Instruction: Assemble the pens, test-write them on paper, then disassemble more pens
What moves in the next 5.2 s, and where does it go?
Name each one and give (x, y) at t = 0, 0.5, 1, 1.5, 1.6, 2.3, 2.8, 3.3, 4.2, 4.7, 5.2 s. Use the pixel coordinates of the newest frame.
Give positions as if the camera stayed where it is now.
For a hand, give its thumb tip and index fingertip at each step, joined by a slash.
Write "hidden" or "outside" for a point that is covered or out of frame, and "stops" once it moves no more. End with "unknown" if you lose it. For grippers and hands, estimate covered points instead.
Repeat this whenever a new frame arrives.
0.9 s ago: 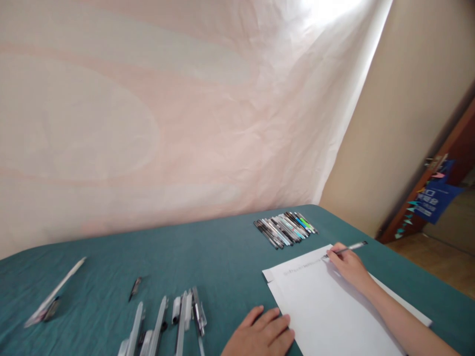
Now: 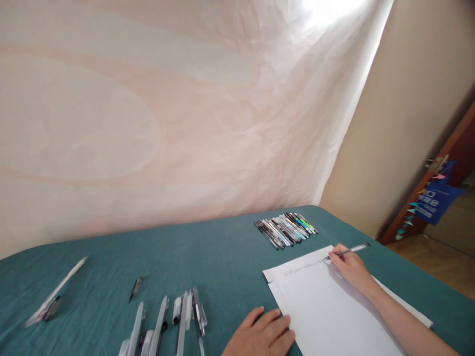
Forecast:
black-grip pen: (347, 252) (348, 251) (343, 255) (288, 269) (276, 268) (221, 270) (210, 295) (206, 298) (213, 296) (219, 295) (210, 286)
black pen cap: (136, 288) (136, 288) (136, 288) (136, 288) (136, 288) (138, 291) (139, 293) (203, 258) (213, 264) (217, 266) (211, 260)
left hand: (287, 353)/(295, 336) (286, 351)/(295, 337) (285, 354)/(292, 340) (283, 350)/(286, 338) (282, 349)/(285, 338) (160, 276)/(155, 274) (150, 289)/(150, 282) (202, 253)/(203, 253) (212, 256)/(210, 259) (215, 256)/(213, 258) (206, 249)/(205, 250)
right hand: (331, 254)/(333, 260) (333, 254)/(333, 259) (327, 256)/(329, 260) (288, 266)/(280, 253) (277, 264)/(268, 255) (235, 269)/(225, 257) (225, 290)/(215, 281) (229, 298)/(214, 281) (229, 293)/(214, 286) (231, 294)/(218, 290) (227, 294)/(214, 284)

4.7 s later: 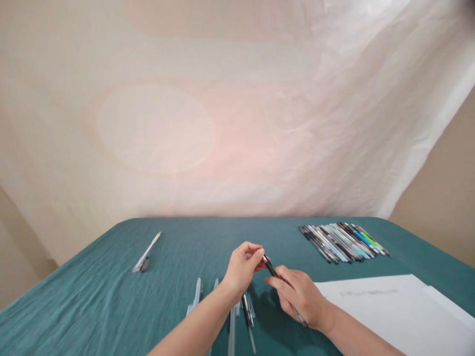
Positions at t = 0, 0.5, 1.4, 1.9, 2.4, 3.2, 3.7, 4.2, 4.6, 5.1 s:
black-grip pen: (284, 290) (276, 278) (292, 243) (309, 246) stops
black pen cap: (266, 260) (260, 253) (279, 230) (299, 233) hidden hidden hidden hidden hidden hidden
clear pen barrel: (250, 331) (250, 331) (250, 331) (250, 331) (250, 331) (252, 323) (264, 291) (276, 271) (275, 267) (276, 266)
black ink refill: (248, 310) (248, 310) (248, 310) (248, 310) (248, 310) (246, 299) (259, 285) (273, 267) stops
left hand: (266, 251)/(262, 252) (257, 241)/(254, 242) (245, 249)/(247, 246) (245, 255)/(247, 252) (241, 258)/(245, 255) (237, 290)/(238, 276) (241, 316)/(246, 296) (247, 319)/(250, 302) (251, 306)/(255, 288) (251, 282)/(251, 275)
right hand: (281, 292)/(268, 283) (277, 290)/(264, 277) (305, 254)/(306, 261) (318, 255)/(318, 255) (307, 259)/(307, 254) (251, 314)/(247, 284) (267, 291)/(260, 275) (280, 273)/(277, 273) (279, 269)/(279, 273) (277, 267)/(281, 273)

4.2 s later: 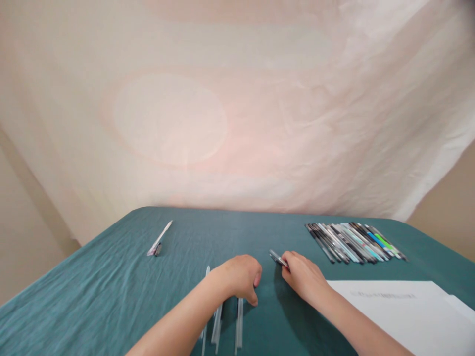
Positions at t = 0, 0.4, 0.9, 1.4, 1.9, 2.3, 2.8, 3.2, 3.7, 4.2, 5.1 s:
clear pen barrel: (284, 264) (283, 261) (284, 260) (278, 264) (275, 258) (272, 261) stops
black ink refill: (281, 260) (280, 258) (281, 257) (275, 246) (249, 228) (251, 230) (254, 232) (267, 245) stops
left hand: (255, 307)/(258, 291) (259, 295)/(263, 279) (260, 272)/(259, 266) (273, 245)/(271, 248) (246, 218)/(245, 222) (245, 217)/(244, 220) (251, 221)/(250, 224) (267, 238)/(265, 239) (267, 237)/(266, 240) stops
right hand: (288, 267)/(285, 267) (286, 263)/(286, 267) (285, 261)/(289, 267) (276, 252)/(278, 263) (271, 257)/(271, 268) (269, 261)/(267, 272) (269, 261)/(267, 271) (271, 260)/(266, 269) (272, 259)/(264, 266) stops

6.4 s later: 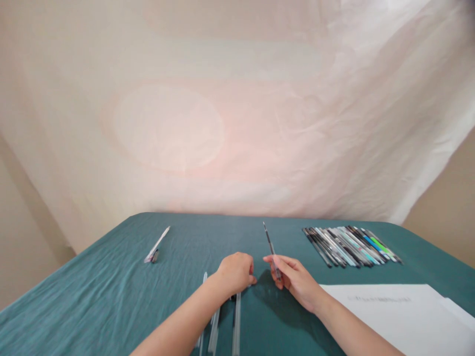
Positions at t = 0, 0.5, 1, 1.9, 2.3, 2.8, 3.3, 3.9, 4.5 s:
clear pen barrel: (275, 260) (274, 260) (274, 260) (268, 268) (268, 269) (269, 267) (268, 266) stops
black ink refill: (270, 244) (270, 245) (270, 245) (259, 252) (261, 253) (262, 253) (263, 253) stops
left hand: (254, 282)/(253, 275) (253, 286)/(248, 278) (254, 268)/(254, 274) (247, 227)/(250, 233) (249, 228)/(253, 234) (256, 233)/(257, 238) (257, 234)/(258, 240) (249, 248)/(241, 256) (252, 260)/(247, 252)
right hand: (276, 259)/(265, 258) (276, 259)/(265, 259) (276, 258)/(264, 260) (270, 268)/(268, 288) (270, 267)/(261, 277) (270, 265)/(261, 273) (270, 267)/(261, 267) (271, 265)/(262, 262) (271, 265)/(262, 263)

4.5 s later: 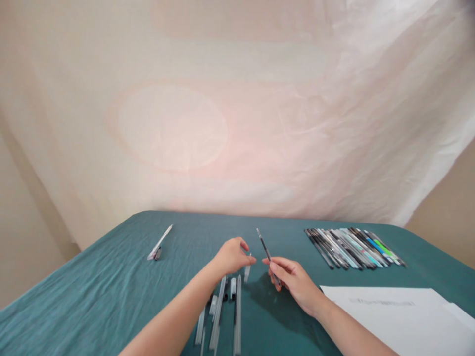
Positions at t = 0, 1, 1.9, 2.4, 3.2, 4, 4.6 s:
clear pen barrel: (270, 262) (267, 264) (269, 262) (271, 260) (276, 259) stops
translucent pen grip section: (248, 269) (244, 226) (252, 234) (259, 241) (266, 245) stops
left hand: (254, 259)/(248, 252) (240, 218)/(241, 218) (251, 227)/(251, 227) (256, 232)/(256, 232) (259, 238)/(259, 236) stops
right hand: (273, 265)/(263, 262) (271, 269)/(261, 268) (272, 265)/(263, 265) (274, 262)/(269, 264) (275, 261)/(277, 266) (279, 258)/(275, 266) (280, 259)/(277, 265)

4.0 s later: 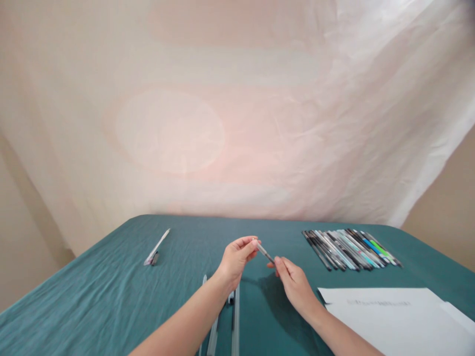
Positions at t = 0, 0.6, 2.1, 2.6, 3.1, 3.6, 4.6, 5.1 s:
clear pen barrel: (275, 263) (276, 260) (271, 263) (272, 264) (274, 247) (276, 246) (295, 260) (294, 260)
translucent pen grip section: (262, 250) (263, 248) (262, 249) (263, 250) (256, 239) (258, 240) (274, 254) (273, 256)
left hand: (257, 242)/(257, 240) (258, 242)/(258, 239) (257, 243)/(260, 240) (258, 244)/(261, 241) (248, 238)/(248, 233) (250, 241)/(250, 236) (264, 255)/(267, 254) (261, 257)/(266, 258)
right hand: (277, 261)/(273, 270) (278, 262)/(274, 269) (273, 265)/(268, 269) (273, 266)/(269, 274) (297, 250)/(280, 243) (297, 250)/(285, 243) (286, 255)/(278, 250) (284, 256)/(276, 252)

